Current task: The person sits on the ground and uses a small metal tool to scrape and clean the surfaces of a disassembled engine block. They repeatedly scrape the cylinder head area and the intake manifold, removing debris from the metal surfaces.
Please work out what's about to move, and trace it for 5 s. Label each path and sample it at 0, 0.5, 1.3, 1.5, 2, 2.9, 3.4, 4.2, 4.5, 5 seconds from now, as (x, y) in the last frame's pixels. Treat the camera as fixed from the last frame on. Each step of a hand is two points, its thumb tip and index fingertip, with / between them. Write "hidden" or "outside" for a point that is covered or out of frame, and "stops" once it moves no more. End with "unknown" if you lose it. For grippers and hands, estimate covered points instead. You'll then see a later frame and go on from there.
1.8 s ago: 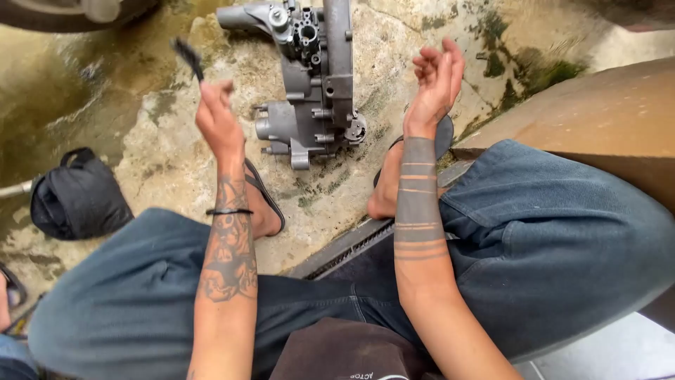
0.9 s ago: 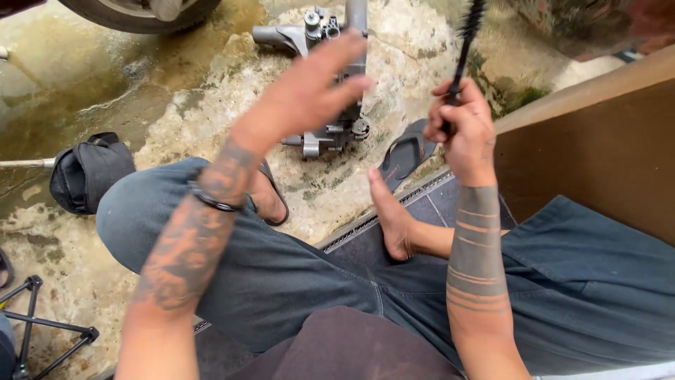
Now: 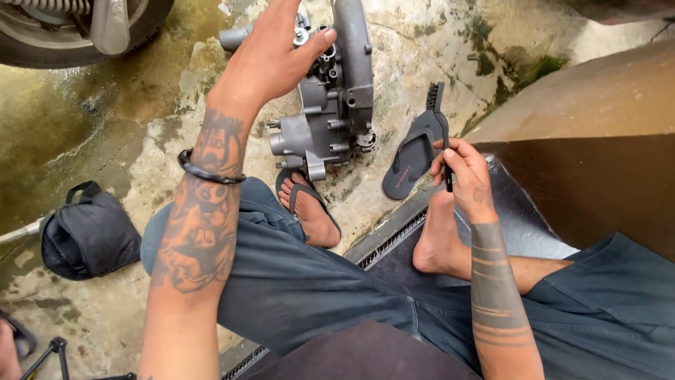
black cleaning brush: (444, 133) (394, 137) (377, 130) (374, 139) (363, 134) (368, 138) (371, 141) (369, 139) (367, 140) (368, 133)
gray metal engine block: (327, 97) (327, 97) (327, 97) (327, 97) (327, 97) (328, 79) (327, 81) (328, 85) stops
left hand: (333, 35)/outside (371, 49)/outside (368, 69)/(335, 15) (352, 92)/(330, 42) (336, 125)/(322, 80) (331, 47)/(295, 12) (332, 45)/(294, 10) stops
right hand: (447, 148)/(435, 146) (395, 136)/(394, 124) (373, 143)/(379, 136) (384, 145)/(385, 137) (362, 143)/(365, 131) (365, 138)/(363, 124) (389, 153)/(399, 145) (374, 153)/(368, 139) (372, 155)/(364, 141) (395, 145)/(396, 133)

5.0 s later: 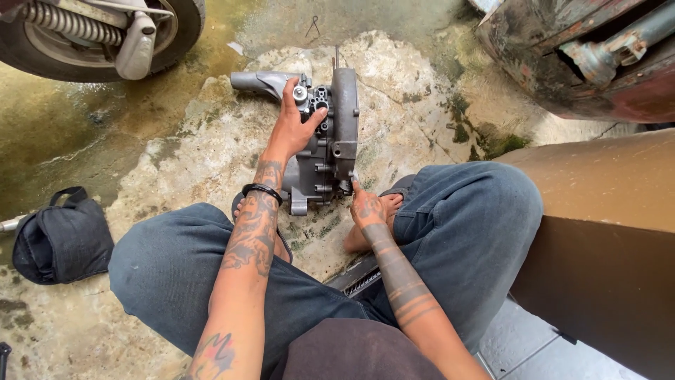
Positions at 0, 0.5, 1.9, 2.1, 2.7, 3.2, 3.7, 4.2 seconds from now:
right hand: (376, 195)/(379, 184) (374, 203)/(380, 193) (351, 187)/(351, 173) (355, 184)/(352, 171) (358, 179)/(356, 167) (347, 197)/(347, 186) (359, 193)/(377, 196) (369, 202)/(361, 186)

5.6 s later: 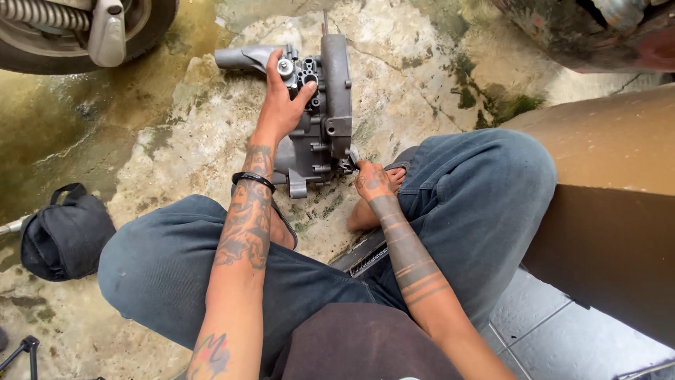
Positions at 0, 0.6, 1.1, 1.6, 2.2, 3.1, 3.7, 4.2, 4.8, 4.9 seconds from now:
black cleaning brush: (356, 163) (352, 158) (353, 156) (356, 160) (356, 173) (349, 180) (588, 221) (665, 331) (613, 272) (591, 227)
gray metal engine block: (314, 115) (312, 117) (313, 116) (314, 115) (313, 117) (312, 118) (311, 123) stops
left hand: (314, 85)/(283, 52) (313, 87)/(282, 54) (313, 87)/(281, 55) (313, 86)/(282, 53) (312, 87)/(282, 54) (313, 87)/(281, 54) (310, 88)/(277, 55) (302, 113)/(267, 77) (302, 182)/(280, 137) (301, 188)/(283, 142)
right hand: (372, 172)/(372, 165) (357, 167)/(350, 160) (354, 168)/(350, 152) (354, 174)/(357, 173) (357, 184)/(358, 180) (349, 191)/(348, 178) (586, 228)/(590, 195) outside (608, 277)/(619, 259) (579, 246)/(584, 227)

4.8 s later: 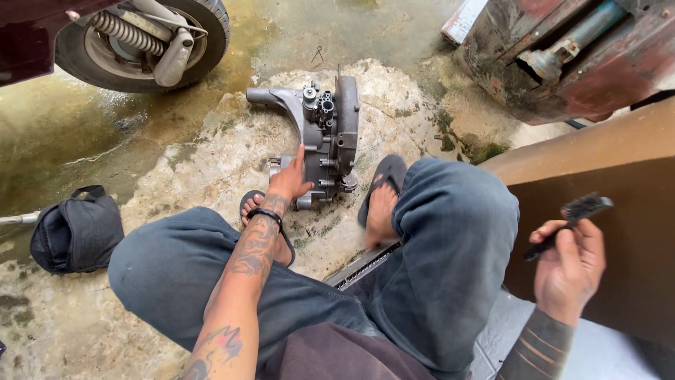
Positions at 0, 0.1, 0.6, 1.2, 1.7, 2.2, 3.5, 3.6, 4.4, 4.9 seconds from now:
black cleaning brush: (566, 227) (547, 199) (407, 161) (366, 161) (376, 157) (364, 165) (368, 162) (369, 161) (371, 165) (374, 171)
gray metal engine block: (324, 139) (324, 139) (326, 133) (312, 137) (308, 139) (311, 139) (315, 142) (315, 141) (321, 138) (320, 136)
left hand: (313, 184)/(299, 144) (312, 191)/(301, 149) (318, 195)/(307, 163) (314, 198)/(297, 168) (311, 202)/(295, 170) (309, 205)/(297, 167) (310, 206)/(297, 168) stops
right hand: (563, 231)/(569, 217) (540, 214)/(543, 200) (406, 160)/(402, 158) (361, 159)/(358, 160) (363, 158)/(361, 157) (356, 163)/(353, 162) (358, 167)/(357, 167) (360, 167)/(359, 166) (360, 172)/(359, 171) (361, 176)/(359, 177)

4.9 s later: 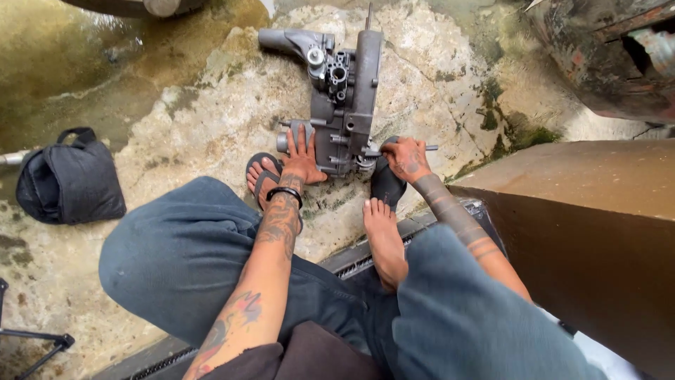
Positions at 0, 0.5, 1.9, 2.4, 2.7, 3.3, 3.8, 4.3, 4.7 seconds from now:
black cleaning brush: (399, 151) (401, 146) (385, 160) (379, 110) (387, 100) (392, 107) (385, 108) (381, 126) (379, 130)
gray metal engine block: (341, 100) (333, 101) (328, 103) (327, 105) (325, 106) (325, 105) (325, 106) (329, 103) (332, 102)
right hand: (384, 154)/(381, 155) (388, 155)/(385, 153) (376, 155)/(373, 151) (378, 112)/(371, 105) (384, 99)/(378, 95) (384, 106)/(376, 109) (376, 110)/(370, 107) (382, 122)/(376, 125) (378, 125)/(371, 127)

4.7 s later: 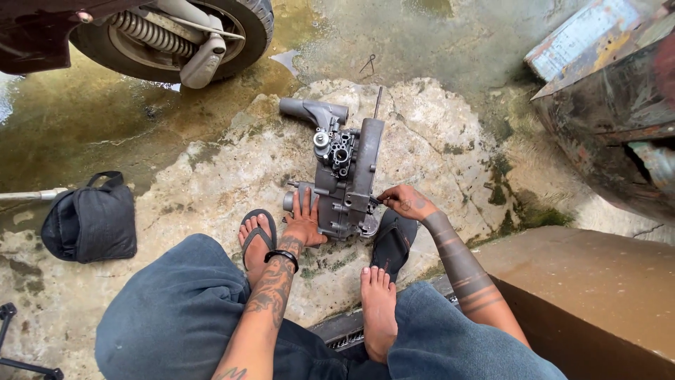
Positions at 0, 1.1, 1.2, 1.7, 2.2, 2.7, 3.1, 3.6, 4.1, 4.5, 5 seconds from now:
black cleaning brush: (385, 202) (388, 212) (387, 213) (387, 215) (400, 211) (390, 209) (403, 207) (408, 202) (389, 194) (386, 195) (406, 190)
left hand: (326, 240)/(318, 197) (303, 179)/(305, 131) (311, 162)/(315, 108) (330, 166)/(349, 122) (328, 163)/(344, 132) (327, 165)/(342, 134) (316, 170)/(331, 140) (330, 164)/(345, 134) (331, 164)/(346, 133) (331, 168)/(344, 136) (328, 170)/(346, 127)
right hand: (384, 197)/(378, 198) (387, 210)/(380, 207) (385, 212)/(377, 209) (389, 213)/(381, 209) (390, 209)/(383, 203) (382, 207)/(375, 201) (397, 202)/(390, 194) (394, 200)/(382, 193) (381, 197)/(361, 189) (373, 199)/(355, 196) (388, 196)/(377, 200)

